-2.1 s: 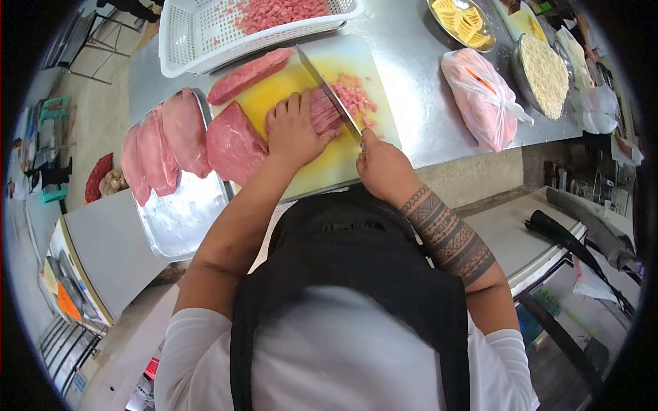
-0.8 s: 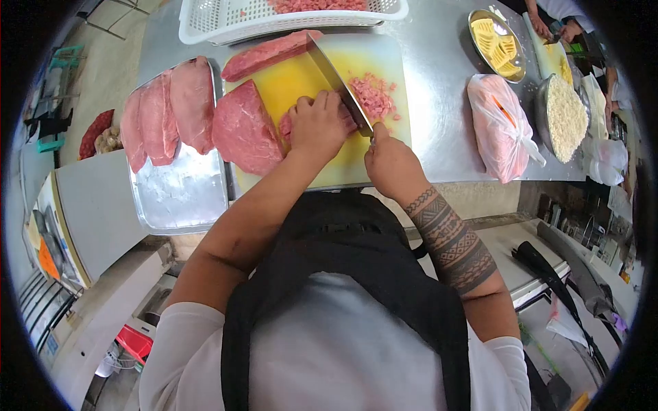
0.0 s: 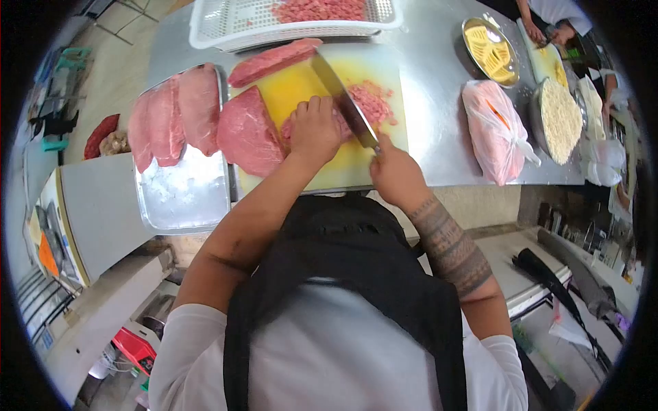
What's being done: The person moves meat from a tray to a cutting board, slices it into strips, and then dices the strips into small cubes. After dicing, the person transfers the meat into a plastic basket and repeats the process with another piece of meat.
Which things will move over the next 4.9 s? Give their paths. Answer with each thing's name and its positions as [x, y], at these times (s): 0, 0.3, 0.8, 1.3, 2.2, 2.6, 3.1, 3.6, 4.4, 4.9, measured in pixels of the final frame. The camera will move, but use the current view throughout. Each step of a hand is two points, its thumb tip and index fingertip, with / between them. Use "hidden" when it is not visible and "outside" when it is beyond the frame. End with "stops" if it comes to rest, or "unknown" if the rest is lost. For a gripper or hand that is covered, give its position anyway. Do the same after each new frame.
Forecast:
steel cleaver with wooden handle: [345, 101] [356, 109] [356, 111] [356, 110] [356, 107] [344, 112] [341, 120] [353, 135] [328, 123] [333, 132]
large thick chunk of raw meat: [249, 132] [251, 135] [252, 134] [254, 133] [182, 198] stops
left hand: [338, 119]/[330, 100] [256, 143]/[219, 132] [228, 133]/[225, 141] [239, 136]/[235, 119] [153, 186]/[133, 180] [343, 148]/[322, 107] [341, 149]/[310, 112] [319, 131]/[315, 114] [321, 131]/[311, 119] [319, 131]/[312, 119]
right hand: [377, 160]/[382, 147] [383, 173]/[392, 161] [387, 169]/[394, 158] [389, 165]/[395, 150] [382, 170]/[392, 157] [375, 177]/[381, 164] [375, 171]/[384, 164] [393, 193]/[402, 185] [367, 178]/[376, 171] [374, 191]/[380, 173]

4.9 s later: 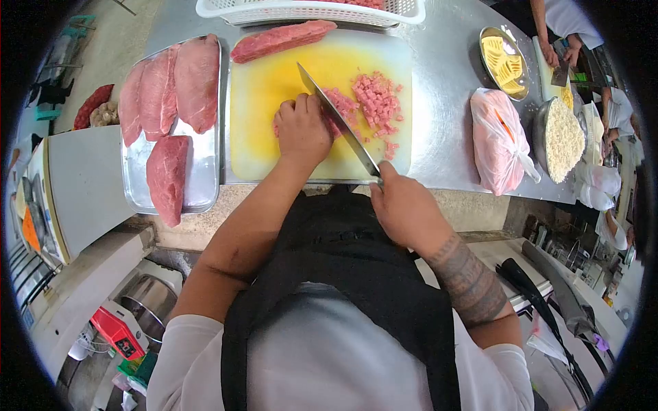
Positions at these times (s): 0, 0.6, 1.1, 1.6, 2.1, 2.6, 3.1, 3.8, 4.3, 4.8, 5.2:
steel cleaver with wooden handle: [339, 120] [350, 108] [346, 110] [333, 119] [314, 100] [295, 90] [327, 128] [311, 119] [302, 103] [286, 93] [291, 109]
left hand: [322, 118]/[316, 104] [334, 143]/[312, 103] [325, 131]/[300, 95] [297, 108]/[298, 92] [296, 110]/[295, 98] [299, 107]/[295, 97] [293, 111]/[291, 98] [288, 112]/[288, 99] [281, 111]/[283, 100] stops
right hand: [376, 187]/[383, 169] [375, 171]/[382, 164] [373, 171]/[381, 167] [378, 184]/[383, 172] [366, 168]/[368, 154] [340, 146]/[342, 133] [377, 196]/[377, 182] [361, 182]/[359, 169] [354, 174]/[354, 159] [333, 148]/[332, 130] [336, 171]/[339, 156]

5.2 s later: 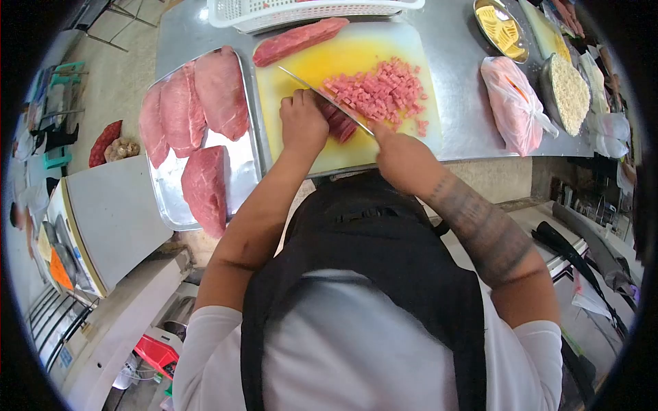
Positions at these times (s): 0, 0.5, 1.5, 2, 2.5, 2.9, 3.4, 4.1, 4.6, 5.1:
steel cleaver with wooden handle: [327, 101] [345, 115] [321, 95] [314, 101] [289, 86] [331, 116] [307, 103] [309, 119] [291, 110] [282, 104]
bundle of raw meat strips: [335, 120] [334, 120] [329, 123] [325, 123] [325, 124] [326, 125] [321, 128] [313, 129] stops
left hand: [313, 110]/[312, 97] [310, 112]/[308, 101] [309, 108]/[307, 104] [308, 115]/[306, 101] [307, 115]/[305, 102] [305, 117]/[303, 105] [301, 119]/[300, 108] [300, 123]/[298, 111] stops
right hand: [380, 152]/[380, 138] [407, 170]/[402, 154] [373, 136]/[359, 106] [381, 148]/[348, 107] [353, 140]/[321, 101] [400, 172]/[365, 123] [373, 151]/[337, 108] [376, 171]/[339, 125] [361, 161]/[324, 114] [346, 152]/[312, 107]

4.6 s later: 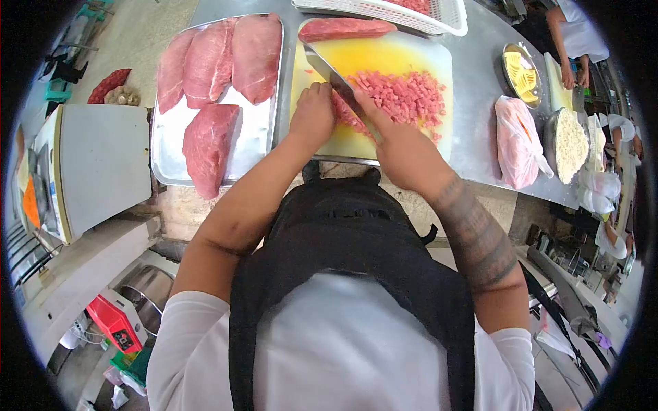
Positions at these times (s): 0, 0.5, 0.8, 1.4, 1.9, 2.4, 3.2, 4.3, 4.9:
steel cleaver with wooden handle: [335, 83] [328, 74] [318, 61] [318, 61] [338, 80] [335, 75] [407, 73] [421, 123] [450, 97]
pile of diced raw meat: [401, 99] [401, 99] [401, 99] [401, 99] [401, 99] [401, 99] [401, 99] [398, 83] [382, 94]
left hand: [327, 104]/[328, 92] [327, 106]/[327, 95] [325, 105]/[329, 95] [325, 106]/[328, 96] [306, 82]/[311, 66] [338, 120]/[335, 112] [408, 146]/[402, 92] [422, 127]/[440, 97] [394, 108]/[351, 90]
right hand: [387, 148]/[365, 96] [375, 136]/[356, 86] [351, 119]/[339, 74] [349, 122]/[342, 77] [364, 140]/[362, 91] [360, 131]/[360, 86] [409, 122]/[410, 100] [464, 167]/[463, 161] [456, 152]/[459, 138]

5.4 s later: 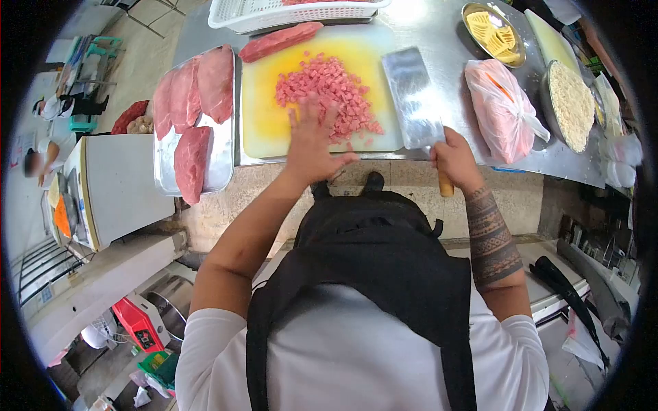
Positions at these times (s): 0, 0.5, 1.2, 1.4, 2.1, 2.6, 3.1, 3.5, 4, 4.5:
steel cleaver with wooden handle: [413, 98] [373, 95] [346, 86] [343, 51] [406, 134] [385, 104] [346, 98] [338, 91] [303, 83] [315, 27]
pile of diced raw meat: [327, 96] [324, 91] [323, 84] [330, 56] [292, 70] [305, 100] [307, 97] [311, 92] [290, 79] outside
left hand: [356, 152]/[332, 99] [374, 125]/[348, 83] [369, 119]/[351, 81] [370, 87]/[352, 44] [303, 41]/[310, 20] [339, 91]/[356, 61] [310, 137]/[321, 83] [327, 135]/[329, 89] [313, 108]/[308, 69] outside
right hand: [435, 144]/[430, 141] [378, 144]/[386, 146] [362, 146]/[363, 146] [360, 117]/[360, 117] [388, 179]/[392, 179] [376, 148]/[382, 146] [352, 145]/[361, 139] [337, 137]/[344, 136] [288, 138]/[293, 136] [320, 70]/[328, 72]

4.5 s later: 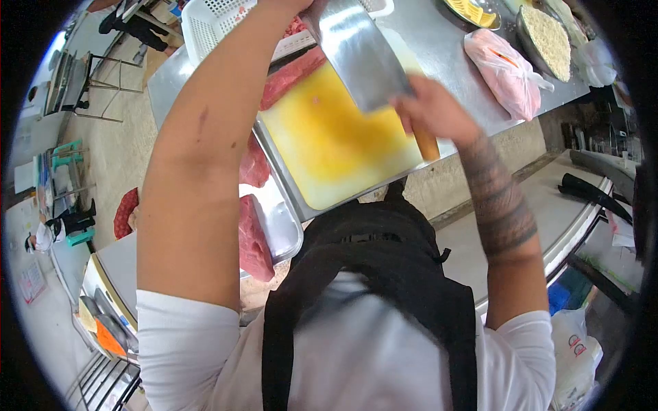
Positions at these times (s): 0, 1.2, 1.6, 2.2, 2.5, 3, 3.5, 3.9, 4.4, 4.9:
steel cleaver with wooden handle: [362, 53] [407, 51] [419, 99] [352, 90] [354, 127] [438, 103] [440, 108] [388, 104] [341, 117] [282, 96]
long narrow slice of raw meat: [294, 75] hidden [298, 68] [325, 87] [332, 126] [337, 128] [337, 128] [338, 132] [336, 136] [315, 124]
pile of diced raw meat: [296, 25] [311, 16] stops
left hand: outside [398, 66]/[398, 15] [278, 71]/[275, 70] [332, 98]/[317, 98] [346, 139]/[328, 139] [393, 117]/[394, 110] [299, 17]/[281, 9] [338, 136]/[312, 113] [337, 139]/[309, 109] [319, 138]/[307, 115]
right hand: [391, 102]/[392, 100] [422, 122]/[421, 116] [435, 151]/[435, 147] [388, 134]/[392, 127] [406, 166]/[407, 160] [457, 150]/[463, 148] [456, 158]/[458, 152] [436, 149]/[442, 142] [400, 154]/[403, 146] [338, 132]/[339, 124]

